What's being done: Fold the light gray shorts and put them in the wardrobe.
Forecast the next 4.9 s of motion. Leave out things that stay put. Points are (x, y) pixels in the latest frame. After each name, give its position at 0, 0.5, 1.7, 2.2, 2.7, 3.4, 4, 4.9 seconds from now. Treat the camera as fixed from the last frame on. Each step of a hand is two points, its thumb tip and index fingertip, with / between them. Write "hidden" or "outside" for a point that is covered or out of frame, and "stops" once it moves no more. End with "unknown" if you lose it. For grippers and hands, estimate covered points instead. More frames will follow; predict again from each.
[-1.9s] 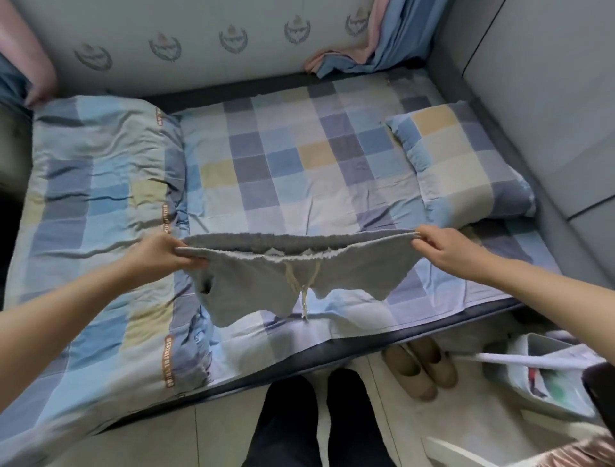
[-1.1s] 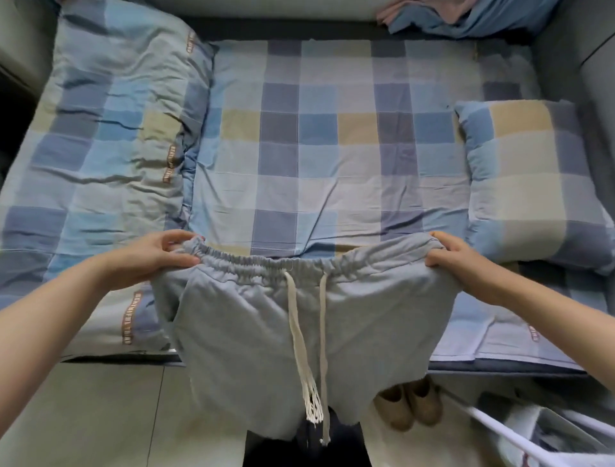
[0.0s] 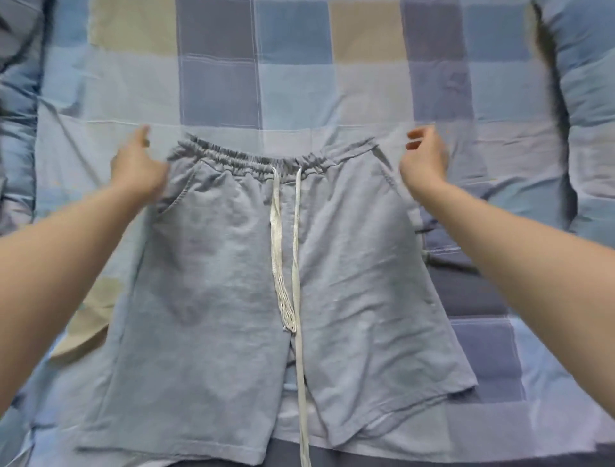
light gray drawstring shorts: (283, 294) (285, 281) (297, 282) (267, 285) (273, 283) (222, 299) (218, 291) (248, 326)
left hand: (165, 165)/(147, 132) (278, 314)/(309, 292) (296, 289)/(306, 266) (428, 316)/(411, 305) (414, 357)/(407, 357) (114, 400)/(118, 342) (107, 398)/(90, 396) (178, 428)/(179, 427)
right hand: (417, 157)/(412, 138) (311, 410)/(321, 415) (412, 259)/(423, 262) (420, 379)/(432, 379) (379, 195)/(386, 201) (209, 141)/(215, 151) (205, 181)/(201, 169) (323, 390)/(328, 389)

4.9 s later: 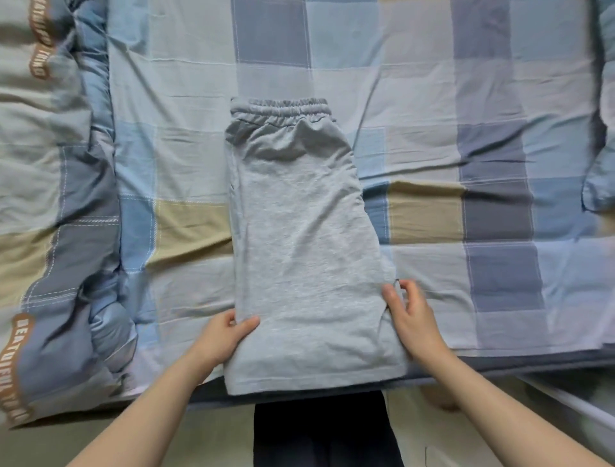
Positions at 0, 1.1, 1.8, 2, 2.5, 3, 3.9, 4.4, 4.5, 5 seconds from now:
light gray drawstring shorts: (303, 250) (292, 244) (301, 242) (300, 242) (303, 251) (306, 252) (311, 259) stops
left hand: (257, 323)/(257, 323) (346, 306)/(342, 304) (360, 324)/(360, 325) (286, 288)/(279, 284) (246, 284)/(243, 297) (278, 370)/(273, 355) (269, 405)/(263, 382) (255, 415)/(273, 357) (238, 405)/(281, 362) (251, 334)/(270, 330)
right hand: (384, 287)/(385, 289) (382, 292)/(359, 281) (374, 319)/(386, 302) (361, 296)/(377, 297) (407, 300)/(408, 296) (398, 302)/(380, 325) (383, 308)/(394, 296) (399, 332)/(368, 330) (393, 327)/(363, 325) (386, 322)/(367, 315)

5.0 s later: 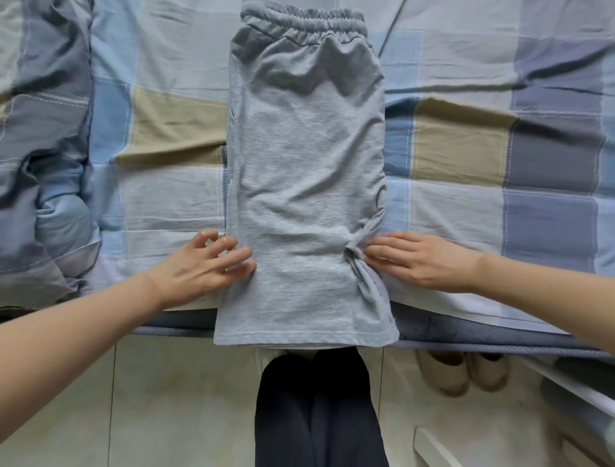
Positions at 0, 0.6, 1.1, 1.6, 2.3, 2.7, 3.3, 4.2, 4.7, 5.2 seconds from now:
light gray drawstring shorts: (306, 183) (309, 135) (312, 142) (313, 182) (304, 140) (301, 148) (295, 160) hidden hidden hidden
left hand: (226, 252)/(250, 254) (235, 186)/(238, 205) (240, 210)/(234, 221) (234, 254)/(222, 258) (207, 53)/(192, 53) (244, 142)/(238, 145) (245, 130)/(244, 150) unknown
right hand: (390, 260)/(368, 253) (382, 188)/(370, 204) (388, 199)/(390, 213) (376, 238)/(382, 250) (423, 90)/(411, 99) (360, 135)/(371, 156) (373, 134)/(365, 171) unknown

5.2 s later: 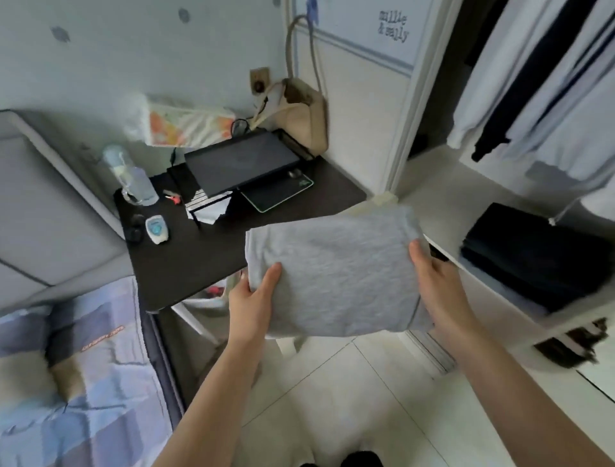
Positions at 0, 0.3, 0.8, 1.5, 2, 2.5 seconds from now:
light gray drawstring shorts: (338, 273) (412, 271) (498, 237) (553, 222) (544, 238) (542, 238)
left hand: (277, 263)/(273, 269) (355, 246)/(348, 254) (458, 214)/(444, 227) (520, 194)/(517, 200) (527, 213)/(518, 213) (516, 216)/(507, 214)
right hand: (413, 238)/(398, 260) (501, 258)/(482, 279) (571, 237)/(552, 251) outside (604, 246)/(610, 258) (606, 256)/outside

